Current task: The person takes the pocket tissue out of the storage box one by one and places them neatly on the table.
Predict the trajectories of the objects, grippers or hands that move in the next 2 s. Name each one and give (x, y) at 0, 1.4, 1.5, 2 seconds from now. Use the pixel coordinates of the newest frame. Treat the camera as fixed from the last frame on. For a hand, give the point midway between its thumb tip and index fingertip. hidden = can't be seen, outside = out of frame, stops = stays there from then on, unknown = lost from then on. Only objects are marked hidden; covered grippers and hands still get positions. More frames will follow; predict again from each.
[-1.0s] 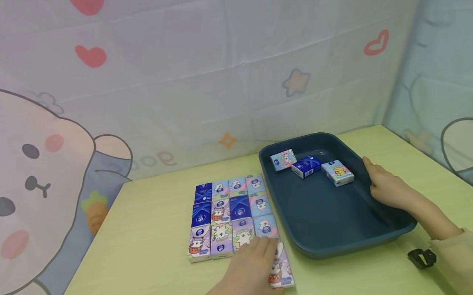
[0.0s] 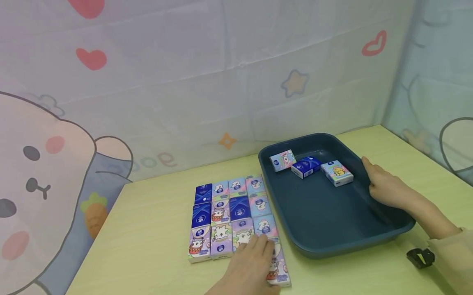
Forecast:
left hand: (272, 259) (276, 207) (276, 199) unknown

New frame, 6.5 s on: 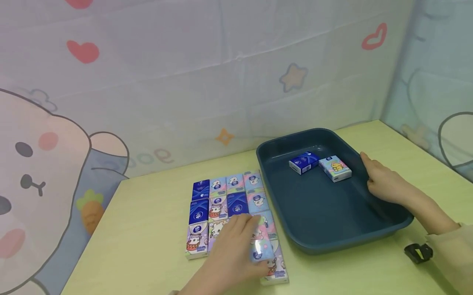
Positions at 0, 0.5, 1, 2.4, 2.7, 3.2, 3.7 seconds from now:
blue and pink tissue pack with white character: (259, 243) (253, 257) (247, 263) stops
left hand: (261, 232) (258, 248) (254, 255) (251, 258) (253, 259) (257, 240) unknown

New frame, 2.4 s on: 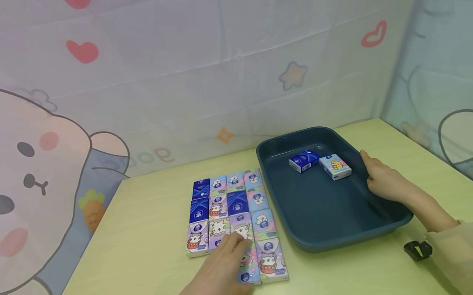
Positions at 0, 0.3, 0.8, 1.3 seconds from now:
left hand: (252, 257) (253, 257) (257, 238) unknown

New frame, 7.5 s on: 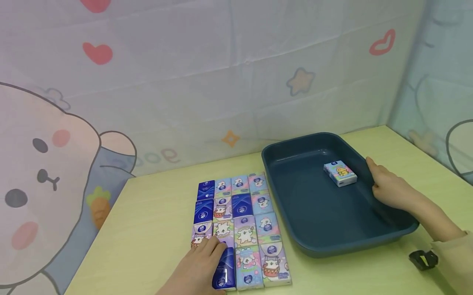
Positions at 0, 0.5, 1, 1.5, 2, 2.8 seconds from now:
left hand: (230, 263) (230, 263) (243, 246) (270, 211) (299, 180) unknown

